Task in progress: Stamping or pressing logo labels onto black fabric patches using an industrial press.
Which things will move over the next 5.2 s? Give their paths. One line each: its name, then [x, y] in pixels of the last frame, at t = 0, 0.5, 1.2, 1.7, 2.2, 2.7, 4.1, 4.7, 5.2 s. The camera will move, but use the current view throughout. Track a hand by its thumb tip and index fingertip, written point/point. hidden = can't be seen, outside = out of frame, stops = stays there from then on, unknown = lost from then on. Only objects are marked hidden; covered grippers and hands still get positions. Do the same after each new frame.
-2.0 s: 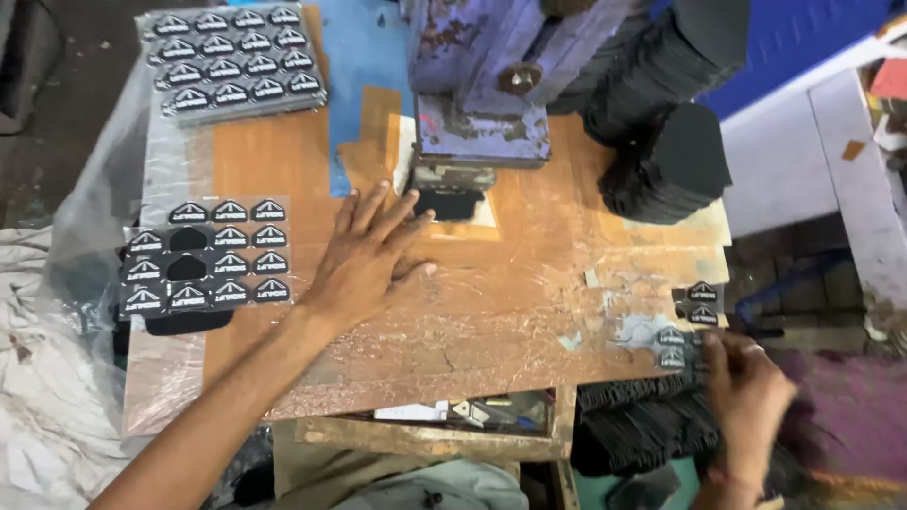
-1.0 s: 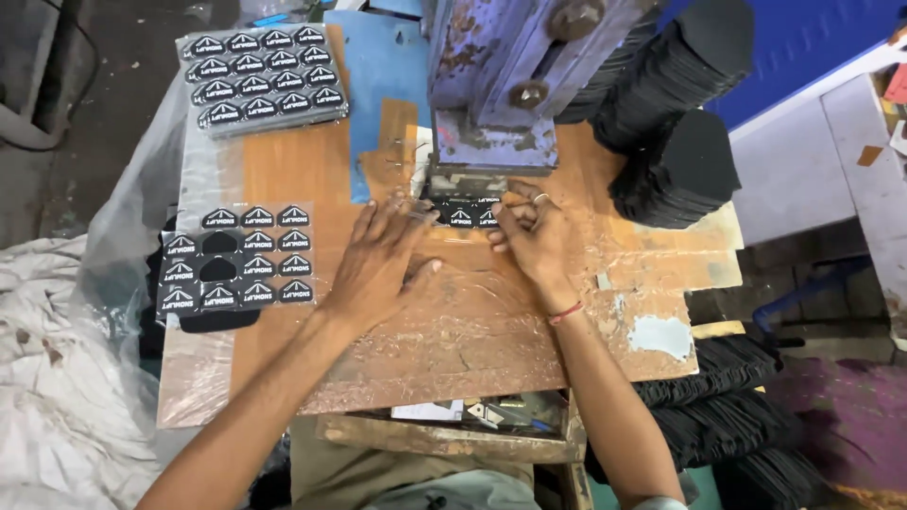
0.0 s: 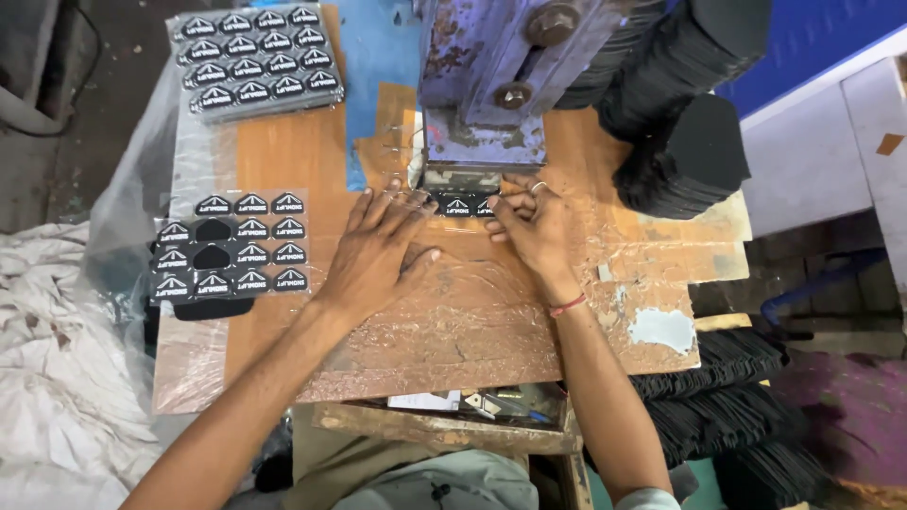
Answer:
clear sheet of logo labels: [442, 173] [441, 184] [441, 184] [441, 184] [441, 184] [434, 185] [225, 263] stops
clear sheet of logo labels: [231, 246] [183, 274] [335, 341] [590, 287] [635, 278] [638, 286] [638, 286] [641, 305] [451, 220]
black fabric patch: [213, 279] [161, 307] [384, 277] [372, 274] [168, 235] hidden hidden hidden hidden
black fabric patch: [458, 201] [458, 201] [458, 201] [458, 201] [458, 201] [435, 201] [226, 264] stops
black fabric patch: hidden hidden hidden hidden hidden [693, 141] [460, 196] [455, 204] [455, 204]
left hand: [435, 255]/[429, 203] [172, 307]/[123, 285] [389, 294]/[357, 250] [376, 303]/[335, 225] [205, 237]/[118, 191] [444, 207]/[421, 151] [441, 253]/[430, 201] [433, 257]/[428, 208] [418, 253]/[426, 204]
right hand: [494, 201]/[504, 177] [545, 309]/[551, 287] [402, 355]/[396, 336] [607, 306]/[613, 305] [664, 293]/[676, 283] [706, 212]/[761, 175] [475, 249]/[481, 207] [691, 321]/[694, 306] [500, 232]/[508, 197]

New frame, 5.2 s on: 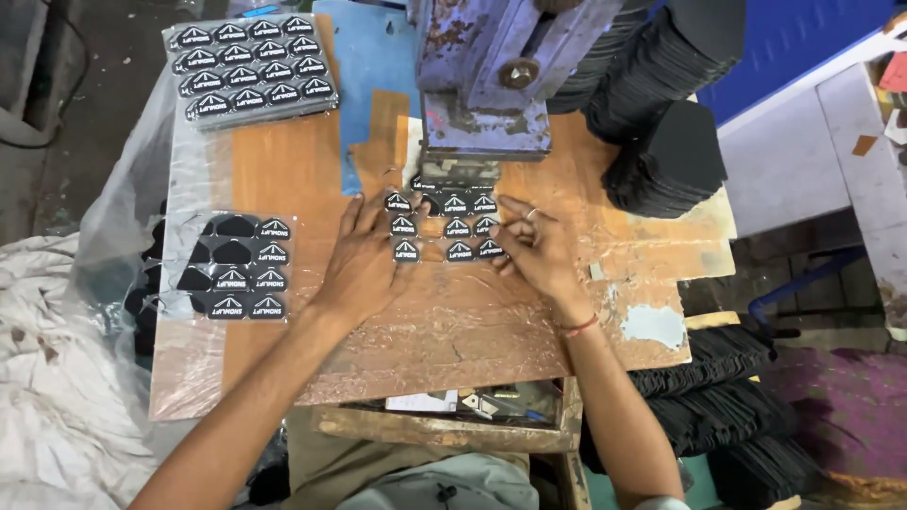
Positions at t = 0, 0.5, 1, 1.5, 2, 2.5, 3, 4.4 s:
clear sheet of logo labels: [224, 266] [224, 266] [224, 266] [157, 300] [366, 315] [322, 336] [499, 367] [617, 292]
clear sheet of logo labels: [445, 220] [439, 227] [442, 221] [434, 229] [434, 229] [434, 229] [434, 229] [272, 309]
black fabric patch: [224, 266] [224, 266] [224, 266] [154, 296] [360, 305] [338, 299] [181, 302] hidden
black fabric patch: [456, 200] [456, 200] [456, 200] [456, 200] [456, 200] [456, 200] [456, 200] [258, 242]
left hand: [413, 253]/[420, 205] [411, 261]/[425, 204] [414, 253]/[422, 208] [172, 308]/[123, 294] [393, 329]/[368, 292] [297, 380]/[306, 261] [173, 308]/[112, 260] [256, 294]/[255, 246]
right hand: [494, 232]/[500, 197] [487, 240]/[498, 205] [488, 241]/[500, 206] [537, 315]/[538, 292] [411, 323]/[420, 308] [388, 377]/[376, 363] [566, 349]/[562, 349] [494, 367]/[492, 324]

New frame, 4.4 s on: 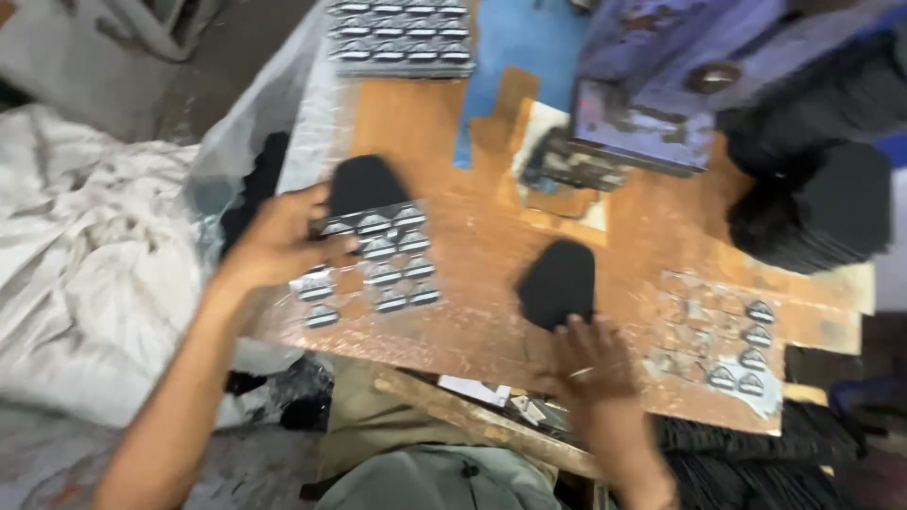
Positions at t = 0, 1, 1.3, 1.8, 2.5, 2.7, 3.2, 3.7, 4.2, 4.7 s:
clear sheet of logo labels: [713, 337] [713, 337] [713, 337] [672, 312] [542, 167] stops
clear sheet of logo labels: [364, 265] [325, 255] [325, 255] [325, 255] [325, 255] [325, 255] [325, 255] [325, 255] [361, 314] [451, 345]
black fabric patch: [368, 198] [343, 194] [343, 194] [343, 194] [343, 194] [343, 194] [343, 194] [343, 194] [334, 262] [498, 271]
black fabric patch: [557, 283] [559, 202] stops
left hand: [352, 247]/[361, 201] [523, 251]/[525, 195] [523, 251]/[529, 198] [515, 252]/[529, 209] [514, 248]/[524, 200] [518, 249]/[526, 197] [521, 250]/[529, 197] [506, 254]/[517, 199] [345, 285]/[325, 243] [506, 254]/[499, 247]
right hand: [553, 378]/[563, 335] [555, 257]/[578, 216] [599, 307]/[609, 279] [723, 336]/[719, 327] [597, 200]/[601, 185] [597, 210]/[604, 184] [599, 207]/[602, 195] [609, 222]/[616, 186] [569, 362]/[574, 323] [475, 376]/[476, 360]

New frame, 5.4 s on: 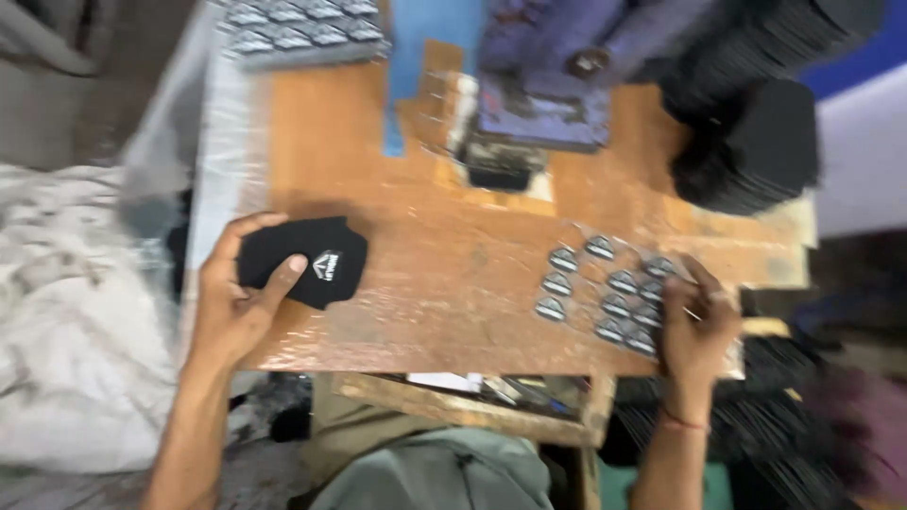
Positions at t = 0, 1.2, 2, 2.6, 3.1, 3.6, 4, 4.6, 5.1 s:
clear sheet of logo labels: [475, 142] [475, 142] [475, 142] [411, 242] [264, 201] [279, 197] stops
clear sheet of logo labels: [607, 295] [606, 280] [647, 305] [675, 317] [675, 317] [675, 317] [675, 317] [729, 356] [521, 241]
black fabric patch: [305, 262] [296, 242] hidden hidden hidden hidden hidden hidden hidden
black fabric patch: [497, 173] [497, 173] [497, 173] [423, 274] [275, 229] [289, 224] stops
black fabric patch: hidden hidden hidden [813, 151] [511, 218] [524, 182] stops
left hand: [314, 260]/[296, 221] [300, 242]/[272, 199] [351, 198]/[305, 144] [365, 295]/[405, 251] [414, 265]/[387, 179] [482, 234]/[482, 178] [488, 232]/[490, 176] [481, 239]/[486, 183] [481, 253]/[496, 203]
right hand: [672, 284]/[686, 263] [666, 270]/[680, 256] [712, 290]/[732, 271] [812, 207]/[827, 180] [499, 316]/[530, 250] [523, 241]/[540, 189] [510, 237]/[532, 195] [780, 376]/[784, 374] [569, 256]/[570, 233]

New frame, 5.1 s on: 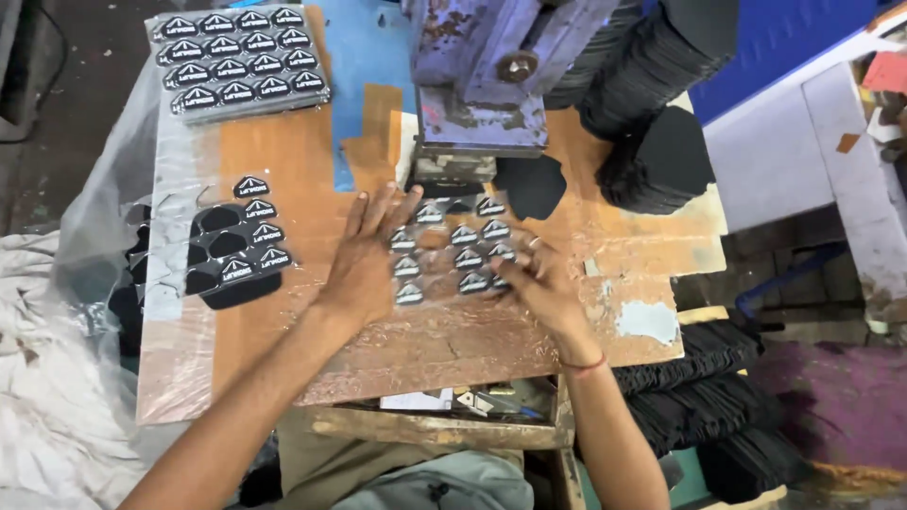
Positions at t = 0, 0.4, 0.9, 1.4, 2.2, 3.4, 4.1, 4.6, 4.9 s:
clear sheet of logo labels: [220, 237] [220, 237] [220, 237] [220, 237] [148, 263] [465, 405] [576, 275] [607, 283] [607, 283]
clear sheet of logo labels: [451, 251] [472, 190] [473, 178] [477, 180] [480, 184] [480, 184] [480, 184] [394, 192] [239, 274]
black fabric patch: [234, 261] [234, 261] [234, 261] [234, 261] [153, 291] [396, 275] hidden hidden hidden
black fabric patch: [451, 187] [451, 187] [451, 187] [451, 187] [451, 187] [451, 187] [451, 187] [352, 170] [173, 279]
left hand: [418, 270]/[425, 222] [420, 258]/[410, 210] [421, 257]/[417, 213] [422, 257]/[420, 211] [180, 294]/[122, 262] [407, 238]/[367, 281] [289, 220]/[251, 157] [359, 221]/[338, 150] [195, 308]/[159, 277]
right hand: [497, 260]/[494, 240] [511, 192]/[515, 178] [512, 186]/[514, 171] [513, 185]/[514, 170] [561, 278]/[559, 260] [516, 389]/[513, 386] [607, 278]/[621, 262] [528, 222]/[547, 202] [556, 193]/[560, 191]

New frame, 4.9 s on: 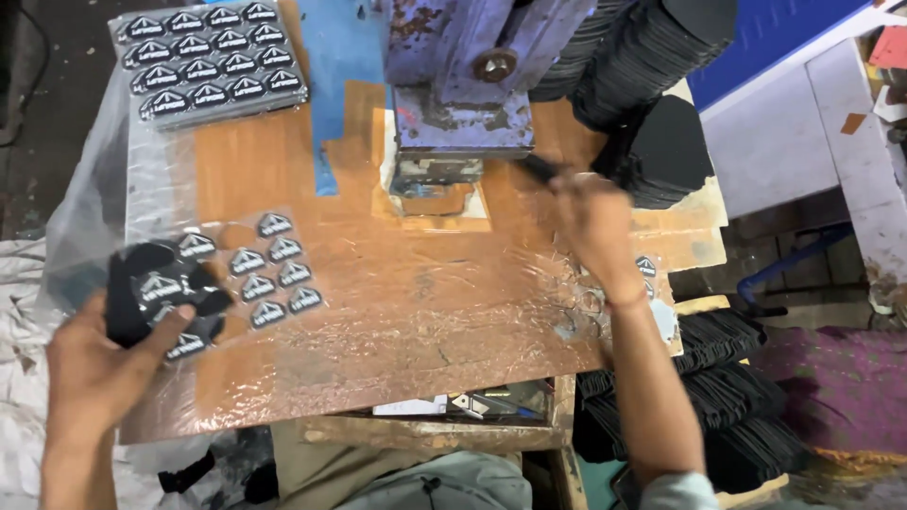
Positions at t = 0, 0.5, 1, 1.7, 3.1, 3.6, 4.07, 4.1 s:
clear sheet of logo labels: [612, 295] [612, 295] [612, 295] [612, 295] [394, 221] stops
clear sheet of logo labels: [230, 280] [201, 275] stops
black fabric patch: [541, 170] [433, 287] [432, 198] stops
left hand: [185, 318]/[148, 286] [414, 305]/[400, 261] [414, 189]/[396, 165] [423, 257]/[407, 199] [399, 247]/[403, 199] [392, 247]/[402, 202] stops
right hand: [563, 187]/[567, 184] [473, 312]/[479, 274] [469, 187]/[486, 186] [453, 239]/[460, 203] [448, 222]/[456, 196] stops

